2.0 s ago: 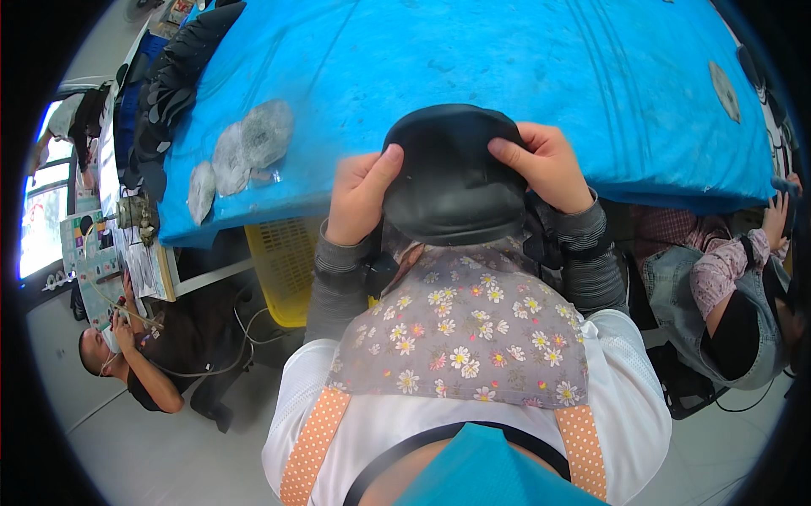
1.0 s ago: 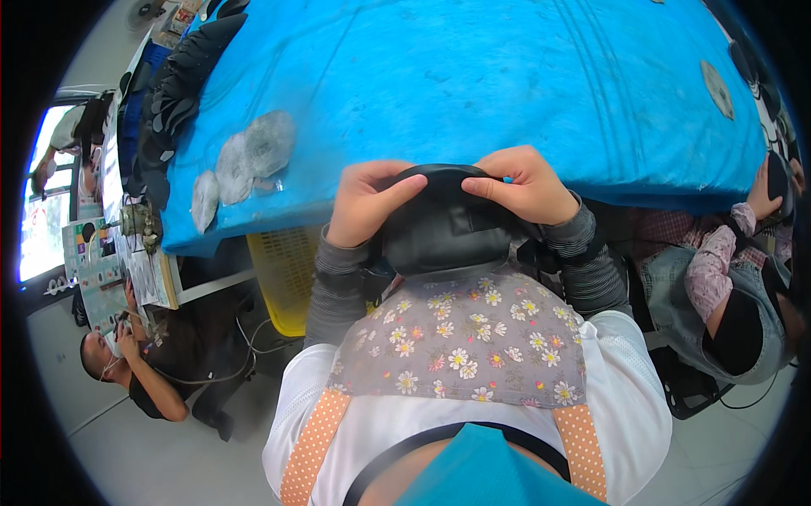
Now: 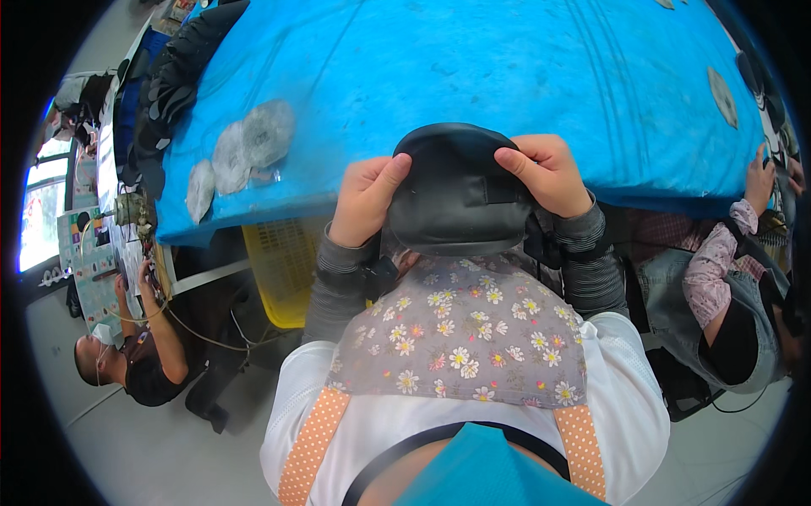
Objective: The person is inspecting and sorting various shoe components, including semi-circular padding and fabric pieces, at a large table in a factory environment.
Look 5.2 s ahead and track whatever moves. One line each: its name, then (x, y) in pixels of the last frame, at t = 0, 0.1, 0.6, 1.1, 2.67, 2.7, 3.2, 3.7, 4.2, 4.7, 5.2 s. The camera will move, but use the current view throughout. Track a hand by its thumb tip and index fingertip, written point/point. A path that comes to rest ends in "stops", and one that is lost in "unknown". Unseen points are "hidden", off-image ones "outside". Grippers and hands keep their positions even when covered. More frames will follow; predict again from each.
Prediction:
black rounded shoe padding piece: (456, 190) (452, 184) (446, 177) (455, 172) (449, 159) (449, 160) (455, 185) (460, 211) (338, 237) (352, 275) (375, 282)
left hand: (399, 159)/(414, 177) (394, 157)/(408, 171) (444, 163)/(408, 127) (396, 147)/(389, 114) (397, 147)/(416, 159) (395, 145)/(415, 157) (426, 154)/(441, 155) (440, 173)/(447, 163) (323, 255)/(322, 230) (346, 280)/(348, 285) (358, 275)/(354, 275)
right hand: (493, 155)/(499, 171) (490, 165)/(495, 185) (474, 172)/(479, 179) (511, 159)/(496, 188) (479, 144)/(466, 144) (478, 143)/(467, 146) (486, 156)/(495, 179) (481, 169)/(487, 175) (492, 113)/(488, 119) (492, 108)/(491, 115) (493, 108)/(492, 115)

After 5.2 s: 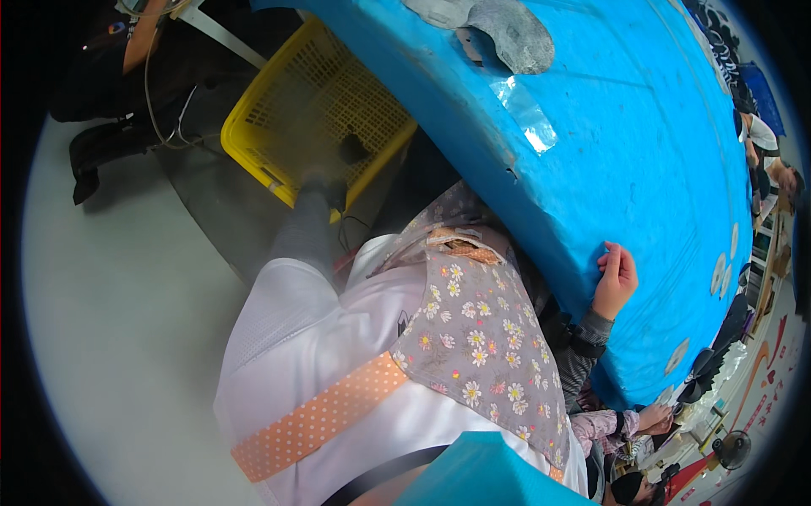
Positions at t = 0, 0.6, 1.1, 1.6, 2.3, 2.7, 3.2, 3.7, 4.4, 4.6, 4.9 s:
black rounded shoe padding piece: (333, 190) (343, 153) hidden hidden hidden hidden hidden hidden hidden hidden hidden
grey speckled oval fabric piece: (513, 34) (513, 34) (513, 34) (513, 34) (502, 34) (524, 25) (513, 31) (516, 22) (655, 104) (592, 147) (596, 197)
light grey oval fabric piece: (440, 8) (440, 8) (440, 8) (440, 8) outside outside outside outside outside stops
left hand: (328, 171)/(323, 167) (343, 172)/(342, 176) (342, 86)/(326, 82) (444, 30)/(444, 14) (426, 8)/outside (468, 11)/outside (467, 24)/outside (486, 29)/outside (467, 17)/outside (462, 13)/outside (465, 14)/outside
right hand: (615, 247)/(607, 245) (612, 248)/(604, 244) (604, 246)/(599, 245) (602, 246)/(598, 245) (600, 245)/(597, 243) (600, 245)/(597, 242) (567, 167)/(578, 164) (548, 61)/(554, 63) (669, 135)/(677, 138) (633, 196)/(642, 197) (628, 242)/(635, 243)

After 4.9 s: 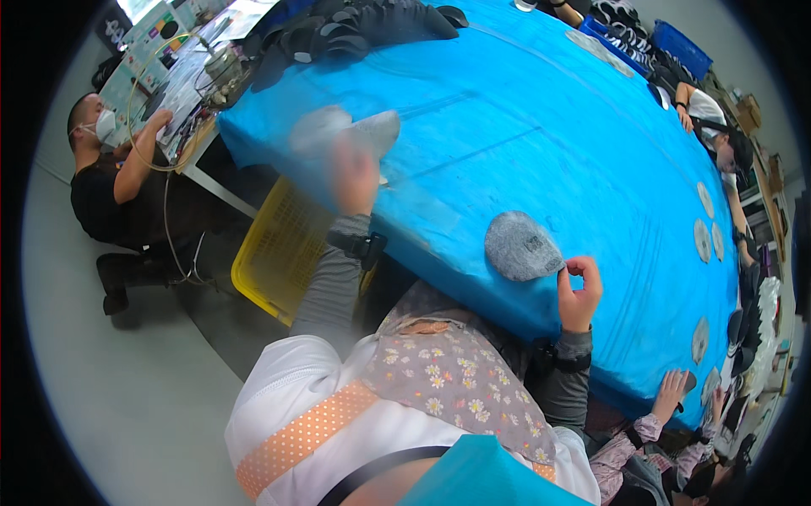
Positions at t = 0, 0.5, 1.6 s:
light grey oval fabric piece: (370, 135) (329, 128) (360, 155)
left hand: (368, 151)/(351, 132) (365, 157)/(343, 137) (379, 180)/(370, 179)

